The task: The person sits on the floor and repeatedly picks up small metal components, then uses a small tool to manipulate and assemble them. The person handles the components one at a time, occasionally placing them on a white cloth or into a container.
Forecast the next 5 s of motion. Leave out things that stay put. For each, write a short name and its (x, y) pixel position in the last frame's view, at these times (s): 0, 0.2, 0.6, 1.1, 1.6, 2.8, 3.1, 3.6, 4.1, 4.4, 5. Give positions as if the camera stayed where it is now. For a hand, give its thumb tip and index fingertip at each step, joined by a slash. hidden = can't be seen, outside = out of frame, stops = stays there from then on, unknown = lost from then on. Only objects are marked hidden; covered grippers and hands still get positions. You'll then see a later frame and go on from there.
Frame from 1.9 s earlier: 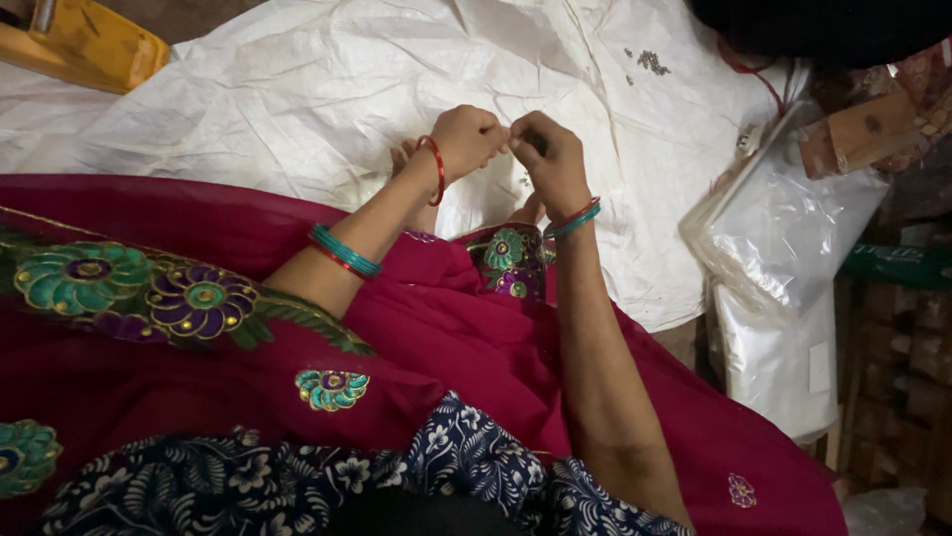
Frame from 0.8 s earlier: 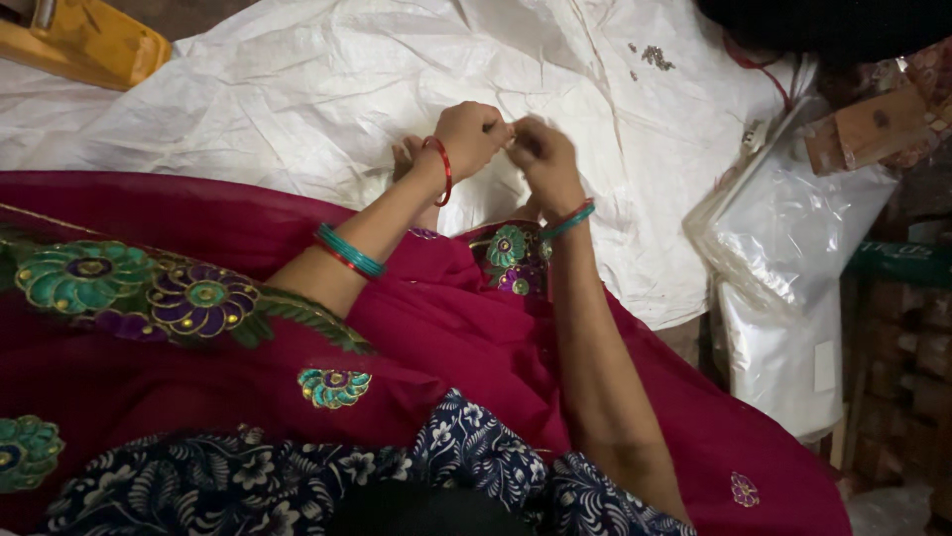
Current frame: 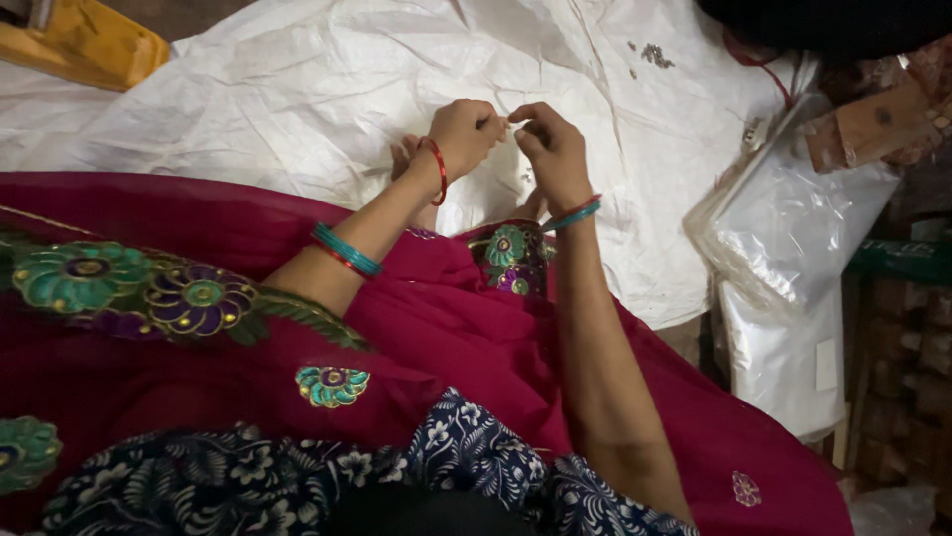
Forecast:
left hand: (513, 119)/(509, 137) (527, 113)/(521, 137) (532, 85)/(536, 126) (526, 89)/(528, 145) (533, 110)/(531, 133) (515, 112)/(507, 136) (519, 116)/(504, 131) (523, 118)/(504, 129) (518, 116)/(501, 127) (517, 116)/(500, 127) (516, 114)/(508, 129)
right hand: (509, 135)/(505, 116) (519, 124)/(517, 118) (516, 136)/(510, 127) (515, 138)/(510, 123) (527, 126)/(528, 121) (507, 133)/(511, 119) (527, 127)/(523, 113) (528, 131)/(522, 118) (517, 142)/(510, 121) (515, 130)/(512, 120) (515, 130)/(514, 125)

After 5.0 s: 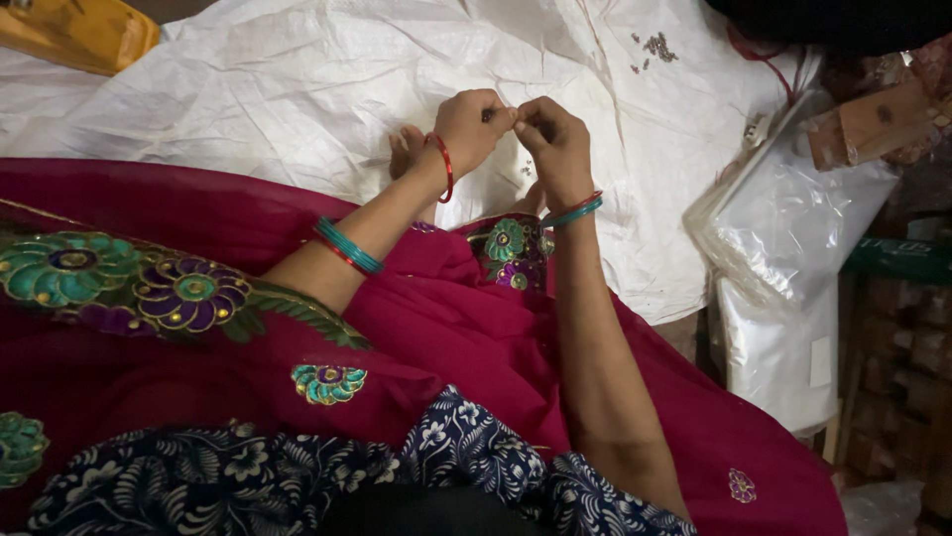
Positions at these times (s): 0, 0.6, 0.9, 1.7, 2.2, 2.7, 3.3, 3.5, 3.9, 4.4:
handful of small metal components: (488, 115) (500, 113) (505, 113) (503, 152) (494, 179) (475, 147) (481, 136) (483, 135) (481, 137) (492, 154)
left hand: (519, 105)/(509, 121) (528, 110)/(530, 112) (533, 108)/(533, 118) (498, 113)/(512, 136) (502, 152)/(510, 172) (500, 145)/(500, 165) (510, 130)/(503, 147) (510, 131)/(504, 147) (507, 128)/(504, 147) (494, 93)/(513, 125)
right hand: (517, 121)/(516, 117) (564, 44)/(556, 34) outside (499, 156)/(498, 135) (515, 145)/(513, 152) (526, 148)/(522, 138) (524, 147)/(520, 131) (526, 148)/(521, 130) (525, 138)/(523, 129) (505, 150)/(505, 133)

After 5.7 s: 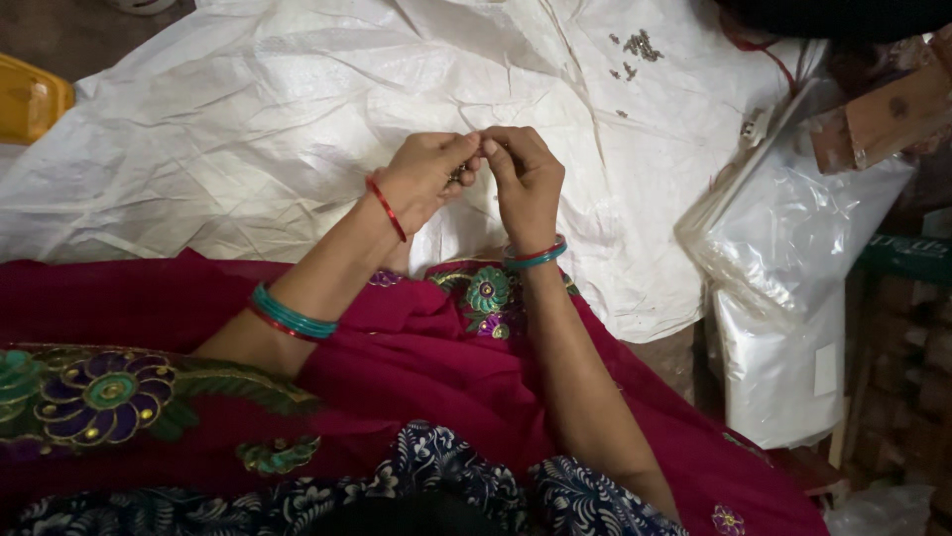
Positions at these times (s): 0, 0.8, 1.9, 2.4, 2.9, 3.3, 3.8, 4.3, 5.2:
handful of small metal components: (458, 174) (456, 151) (458, 151) (453, 152) (456, 150) (461, 166) (466, 187) (473, 180) (462, 155)
left hand: (475, 137)/(480, 160) (487, 141)/(478, 155) (488, 141)/(478, 152) (484, 141)/(472, 151) (487, 141)/(474, 151) (479, 128)/(482, 158) (466, 117)/(488, 150) (488, 151)/(496, 167) (490, 151)/(482, 165)
right hand: (488, 144)/(485, 140) (498, 169)/(493, 150) (506, 160)/(502, 149) (499, 163)/(496, 151) (511, 154)/(506, 143) (500, 154)/(500, 150) (466, 176)/(468, 160) (500, 149)/(503, 151) (500, 169)/(495, 153)

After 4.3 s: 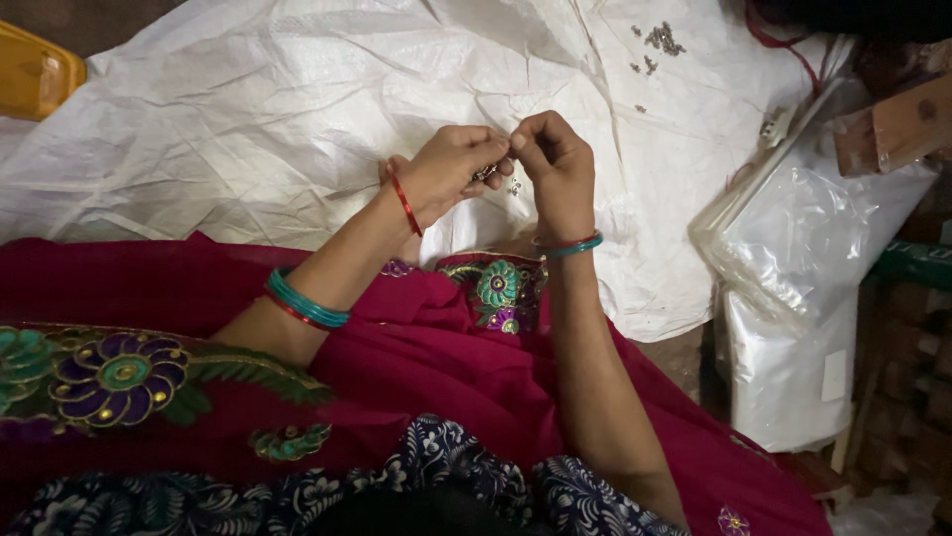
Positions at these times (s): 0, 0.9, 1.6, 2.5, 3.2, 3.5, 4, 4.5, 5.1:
handful of small metal components: (485, 171) (474, 145) (471, 145) (480, 162) (481, 174) (489, 168) (471, 143) (483, 150) (471, 137)
left hand: (502, 142)/(508, 158) (503, 142)/(494, 156) (498, 144)/(490, 156) (488, 115)/(504, 142) (487, 116)/(498, 158) (498, 137)/(506, 158) (503, 142)/(505, 149) (514, 159)/(506, 155) (499, 125)/(488, 133)
right hand: (513, 140)/(517, 142) (513, 161)/(508, 144) (519, 156)/(518, 147) (532, 147)/(534, 136) (485, 158)/(490, 156) (511, 141)/(516, 150) (523, 129)/(529, 141) (517, 134)/(528, 135) (503, 143)/(500, 145)

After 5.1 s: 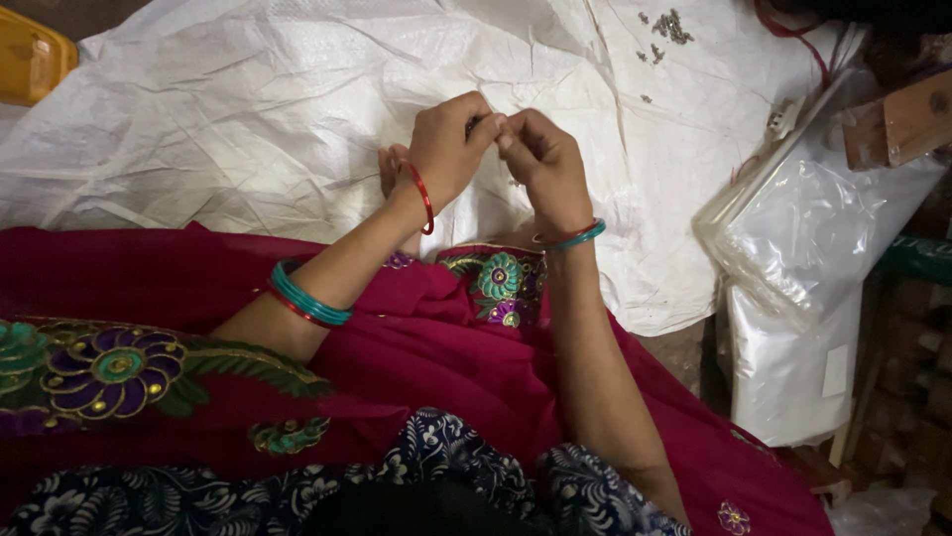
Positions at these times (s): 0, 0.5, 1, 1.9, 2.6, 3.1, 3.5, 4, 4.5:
handful of small metal components: (473, 127) (473, 126) (474, 127) (472, 124) (471, 129) (483, 162) (481, 159) (476, 131) (471, 130)
left hand: (502, 115)/(490, 123) (503, 118)/(491, 122) (502, 118)/(489, 126) (502, 116)/(490, 122) (503, 113)/(493, 137) (488, 95)/(505, 125) (493, 112)/(504, 142) (507, 124)/(508, 141) (499, 125)/(499, 133)
right hand: (506, 133)/(503, 135) (523, 143)/(517, 128) (507, 151)/(500, 134) (508, 150)/(507, 129) (505, 138)/(505, 132) (483, 153)/(481, 129) (499, 135)/(501, 137) (514, 125)/(510, 133) (528, 133)/(528, 119)

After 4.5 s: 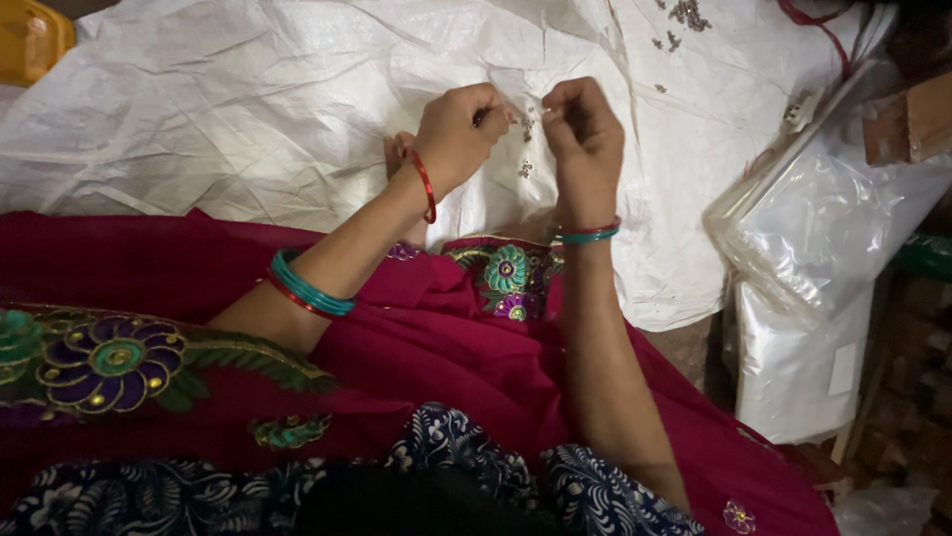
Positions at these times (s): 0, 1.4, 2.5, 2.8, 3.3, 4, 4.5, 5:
handful of small metal components: (479, 118) (478, 116) (487, 160) (491, 152) (484, 150) (481, 152) (474, 150) (482, 145)
left hand: (508, 113)/(508, 122) (506, 112)/(498, 122) (495, 87)/(504, 127) (506, 105)/(511, 137) (505, 114)/(508, 137) (513, 121)/(514, 129) (500, 110)/(510, 126) (501, 108)/(505, 129)
right hand: (538, 122)/(538, 107) (538, 124)/(540, 112) (488, 149)/(487, 132) (507, 128)/(513, 131) (510, 125)/(518, 120) (526, 110)/(519, 111) (516, 116)/(507, 102) (513, 116)/(511, 109)

